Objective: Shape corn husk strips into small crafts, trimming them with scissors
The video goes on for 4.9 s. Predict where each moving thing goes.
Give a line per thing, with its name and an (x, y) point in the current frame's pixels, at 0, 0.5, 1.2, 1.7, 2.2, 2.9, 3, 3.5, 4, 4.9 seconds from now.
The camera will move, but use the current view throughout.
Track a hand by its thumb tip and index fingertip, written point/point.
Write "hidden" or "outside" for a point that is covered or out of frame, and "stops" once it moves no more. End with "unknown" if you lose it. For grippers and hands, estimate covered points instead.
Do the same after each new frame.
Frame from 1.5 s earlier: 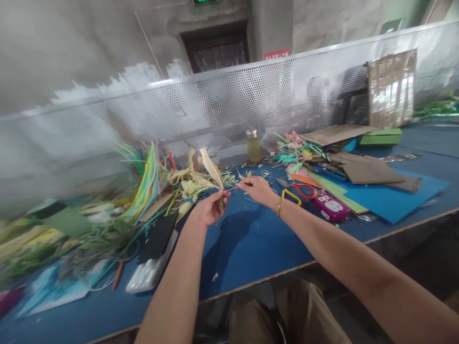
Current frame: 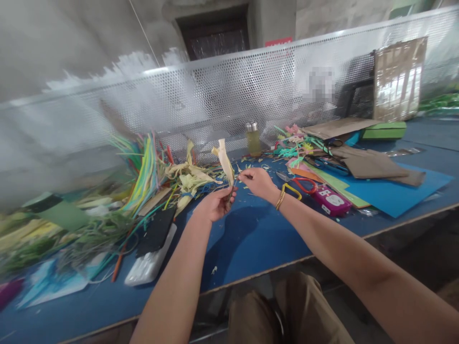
pale corn husk bundle: (227, 165) (228, 166) (263, 209) (236, 164) (272, 201) (232, 163) (235, 165) (237, 184) (226, 163) (258, 189)
thin husk tying strip: (237, 176) (238, 174) (237, 190) (234, 192) (244, 190) (234, 194) (231, 193) (231, 186) (240, 179) (242, 183)
left hand: (232, 188)/(235, 190) (234, 190)/(234, 191) (239, 205)/(241, 210) (226, 185)/(230, 192) (244, 202)/(248, 209) (225, 187)/(228, 194) (223, 187)/(227, 195) (224, 191)/(228, 194) (233, 186)/(237, 189) (241, 197)/(244, 199)
right hand: (240, 177)/(239, 182) (240, 176)/(239, 181) (238, 180)/(238, 181) (245, 198)/(244, 203) (243, 182)/(244, 184) (232, 188)/(233, 192) (231, 188)/(232, 191) (231, 185)/(233, 188) (242, 181)/(245, 184) (242, 179)/(244, 180)

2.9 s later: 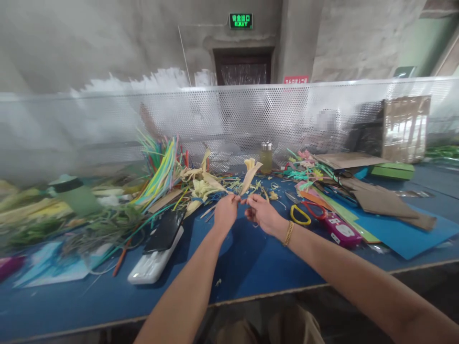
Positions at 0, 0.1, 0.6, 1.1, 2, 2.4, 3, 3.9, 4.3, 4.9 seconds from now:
pale corn husk bundle: (249, 177) (251, 179) (249, 198) (245, 176) (271, 206) (253, 179) (244, 172) (258, 206) (255, 178) (237, 175)
thin husk tying strip: (248, 206) (244, 205) (246, 198) (254, 193) (256, 197) (242, 202) (248, 196) (249, 201) (260, 195) (240, 200)
left hand: (238, 198)/(240, 206) (237, 198)/(239, 206) (237, 202)/(239, 205) (249, 198)/(252, 202) (254, 210)/(256, 213) (238, 198)/(241, 203) (239, 195)/(242, 198) (246, 209)/(247, 213) (249, 204)/(251, 207) (238, 196)/(241, 199)
right hand: (247, 200)/(248, 204) (245, 200)/(246, 203) (247, 197)/(248, 201) (256, 195)/(258, 198) (257, 194)/(258, 195) (246, 210)/(246, 215) (250, 202)/(250, 206) (253, 205)/(253, 207) (260, 194)/(260, 197) (242, 205)/(246, 209)

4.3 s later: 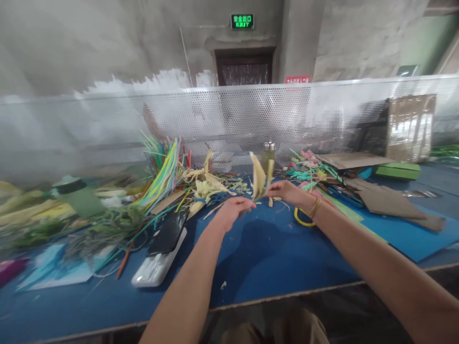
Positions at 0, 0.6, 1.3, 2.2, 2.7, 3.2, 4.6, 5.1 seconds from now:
pale corn husk bundle: (259, 179) (241, 176) (266, 182) (262, 181) (259, 182) (256, 183) (244, 200) (244, 205)
thin husk tying strip: (264, 196) (244, 201) (251, 197) (261, 209) (262, 208) (263, 212) (254, 222) (252, 227)
left hand: (254, 205)/(255, 208) (242, 198)/(245, 200) (248, 196)/(249, 200) (254, 215)/(264, 210) (257, 205)/(254, 206) (260, 214)/(257, 214) (255, 223)/(254, 219) (254, 219)/(254, 219)
right hand: (265, 195)/(264, 198) (247, 206)/(250, 211) (254, 199)/(262, 201) (259, 200)/(268, 201) unknown

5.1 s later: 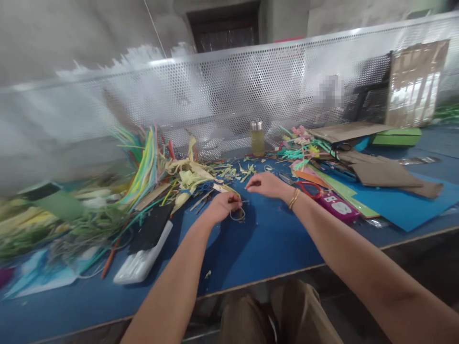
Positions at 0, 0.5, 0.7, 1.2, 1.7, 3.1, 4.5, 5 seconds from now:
pale corn husk bundle: (228, 192) (233, 197) (237, 202) (242, 196) (240, 194) (236, 191) (238, 195) (239, 196)
thin husk tying strip: (238, 214) (235, 224) (234, 226) (237, 222) (234, 221) (234, 216) stops
left hand: (241, 206)/(240, 206) (238, 204)/(235, 202) (239, 206)/(235, 203) (237, 197)/(237, 196) (233, 194)/(242, 191) (233, 191)/(237, 192) (235, 195)/(237, 193) (237, 195)/(236, 194)
right hand: (247, 190)/(248, 191) (244, 205)/(243, 206) (241, 202)/(238, 203) (242, 198)/(239, 197) (239, 196)/(239, 198) (240, 191)/(237, 193) (242, 189)/(242, 192) (236, 196)/(240, 197)

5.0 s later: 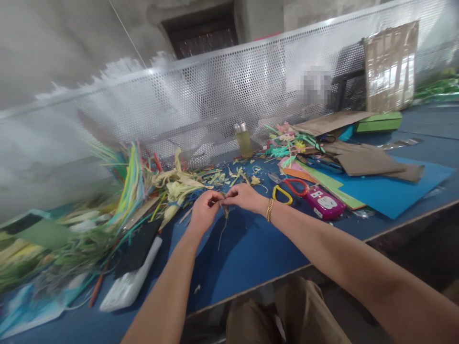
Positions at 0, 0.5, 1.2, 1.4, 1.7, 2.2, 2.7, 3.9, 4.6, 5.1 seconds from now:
pale corn husk bundle: (225, 203) (226, 193) (225, 193) (225, 194) (225, 194) (223, 194) (220, 194) (225, 196) (218, 197) (221, 200)
thin husk tying strip: (224, 225) (224, 225) (224, 224) (224, 224) (225, 224) (225, 224) (225, 222) (225, 215) stops
right hand: (221, 204)/(226, 204) (225, 200)/(230, 203) (226, 203)/(226, 200) (230, 197)/(231, 198) (231, 199)/(232, 200) (234, 198)/(232, 199) (234, 184)/(233, 187) (231, 198)/(234, 199) (222, 195)/(227, 199) (228, 197)/(226, 199)

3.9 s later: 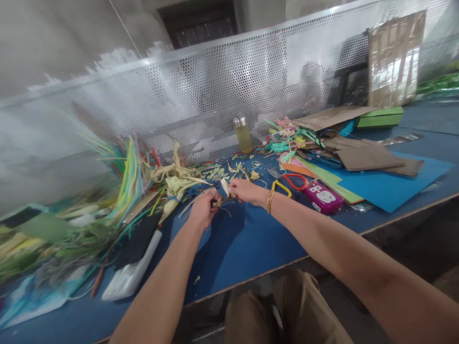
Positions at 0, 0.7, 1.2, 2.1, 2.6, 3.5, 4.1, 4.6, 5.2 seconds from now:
thin husk tying strip: (224, 209) (223, 211) (225, 210) (228, 203) (227, 199) (226, 199) (227, 202) (226, 197) (228, 183)
left hand: (220, 190)/(216, 198) (231, 198)/(228, 196) (229, 195)/(226, 198) (227, 194)/(224, 196) (228, 199)/(221, 194) (229, 197)/(227, 201) (230, 199)/(228, 194) (225, 193)/(224, 190) (212, 190)/(210, 188)
right hand: (230, 193)/(234, 193) (221, 190)/(226, 193) (227, 191)/(226, 193) (228, 196)/(228, 197) (229, 195)/(232, 199) (230, 193)/(233, 198) (227, 195)/(234, 199) (221, 191)/(232, 195) (231, 172)/(232, 180)

